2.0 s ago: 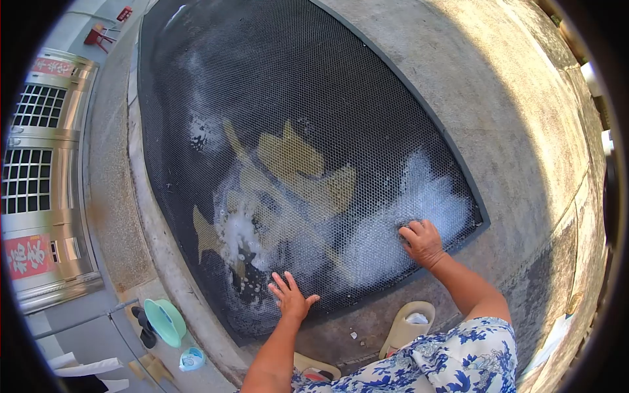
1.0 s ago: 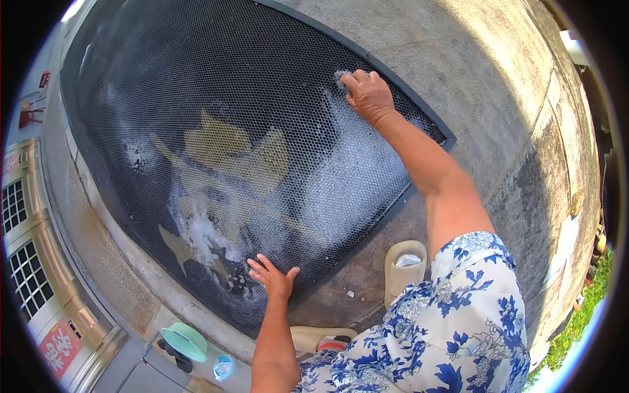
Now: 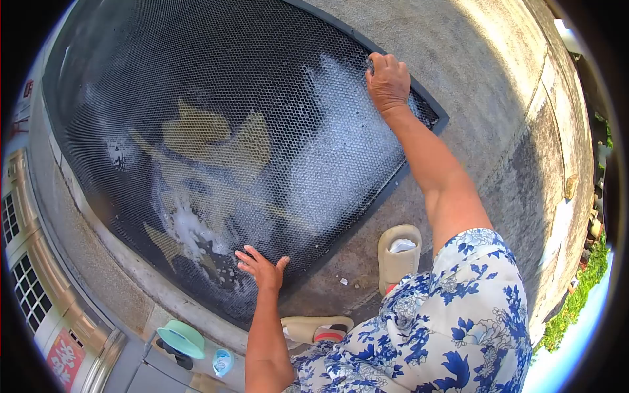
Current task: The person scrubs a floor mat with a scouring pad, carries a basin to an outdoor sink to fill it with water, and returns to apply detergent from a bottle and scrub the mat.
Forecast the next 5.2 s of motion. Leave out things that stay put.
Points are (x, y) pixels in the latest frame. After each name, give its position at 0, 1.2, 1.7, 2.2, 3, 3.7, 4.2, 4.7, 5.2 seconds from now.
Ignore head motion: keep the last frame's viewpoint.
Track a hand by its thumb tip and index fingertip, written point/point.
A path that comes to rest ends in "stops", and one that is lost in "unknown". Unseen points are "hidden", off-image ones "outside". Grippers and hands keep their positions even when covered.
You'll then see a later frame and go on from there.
grey steel wool scouring pad: (374, 66) (240, 67) (233, 93) (213, 111) (187, 138) (181, 116) (177, 101) (176, 213) (206, 192)
right hand: (372, 73)/(374, 60) (247, 81)/(238, 72) (246, 101)/(237, 94) (228, 187)/(221, 190) (200, 155)/(189, 152) (208, 266)/(202, 268) (181, 116)/(174, 105) (187, 216)/(181, 217) (222, 249)/(214, 251)

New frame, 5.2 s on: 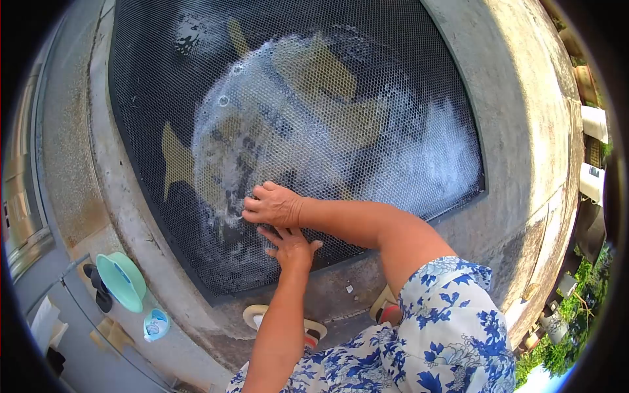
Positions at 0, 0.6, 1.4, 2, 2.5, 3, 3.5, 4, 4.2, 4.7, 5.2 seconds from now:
black honeycomb floor mat with gold character: (300, 64) (300, 64) (300, 64) (300, 64) (300, 64) (300, 64) (300, 64) (300, 64) (263, 88) (259, 90) (321, 106)
grey steel wool scouring pad: (291, 132) (367, 139) (343, 27) (400, 40) (412, 58) (404, 103) (408, 166) (416, 157) stops
right hand: (260, 202)/(250, 200) (371, 138)/(364, 128) (345, 36)/(344, 32) (396, 52)/(401, 42) (413, 69)/(417, 60) (410, 111)/(411, 99) (411, 174)/(411, 162) (416, 164)/(416, 149) (416, 162)/(416, 147) (415, 161)/(416, 147) (411, 165)/(416, 151)

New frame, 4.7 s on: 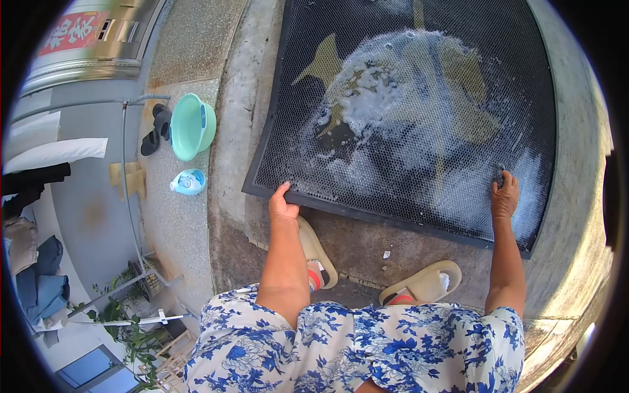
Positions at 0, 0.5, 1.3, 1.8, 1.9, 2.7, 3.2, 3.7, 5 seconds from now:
black honeycomb floor mat with gold character: (421, 57) (447, 60) (467, 67) (469, 55) (471, 56) (467, 79) (450, 79) (472, 78) (463, 60)
grey steel wool scouring pad: (501, 178) (499, 178) (493, 179) (501, 178) (502, 171) (500, 143) (515, 155) (520, 289) (528, 276)
left hand: (286, 182)/(285, 180) (290, 178)/(279, 163) (362, 266)/(329, 230) (298, 209)/(228, 109) (309, 204)/(259, 131) (94, 198)/(94, 176) (75, 177)/(74, 153) (119, 108)/(124, 88) (264, 181)/(258, 174)
right hand: (497, 183)/(504, 171) (493, 183)/(503, 173) (488, 186)/(497, 176) (494, 182)/(505, 173) (493, 176)/(505, 166) (500, 152)/(504, 142) (511, 163)/(514, 151) (530, 282)/(528, 275) (542, 266)/(533, 260)

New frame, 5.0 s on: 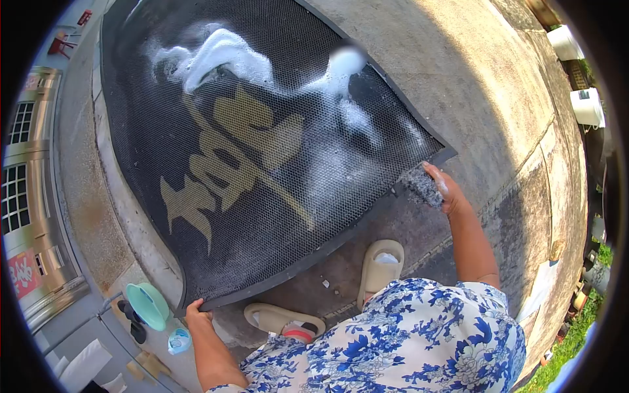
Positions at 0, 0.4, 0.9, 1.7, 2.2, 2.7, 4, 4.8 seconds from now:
grey steel wool scouring pad: (424, 187) (407, 149) (342, 91) (287, 48) (269, 55) (318, 68) (388, 133) (349, 158)
left hand: (200, 299)/(196, 298) (229, 263)/(209, 267) (314, 194)/(283, 159) (314, 195)/(282, 159) (315, 194)/(284, 159) (313, 195)/(284, 159) (306, 220)/(278, 181) (306, 219)/(277, 182)
right hand: (424, 166)/(418, 168) (403, 153)/(406, 137) (345, 95)/(337, 88) (290, 57)/(289, 51) (272, 63)/(273, 58) (317, 76)/(316, 67) (386, 146)/(386, 134) (348, 159)/(344, 153)

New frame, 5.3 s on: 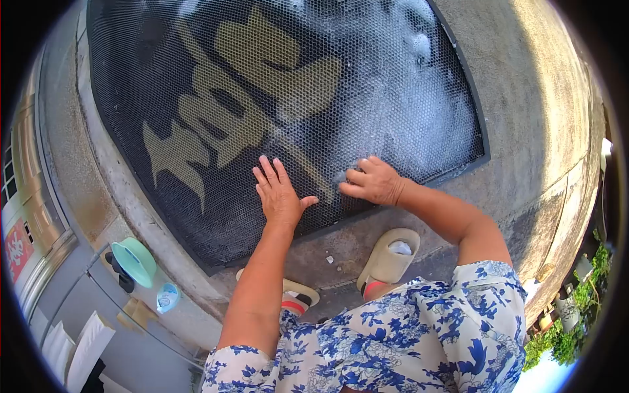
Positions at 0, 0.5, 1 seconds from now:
grey steel wool scouring pad: (350, 177) (326, 178) (315, 174)
right hand: (353, 178)/(346, 176) (334, 179)/(328, 178) (322, 174)/(315, 171)

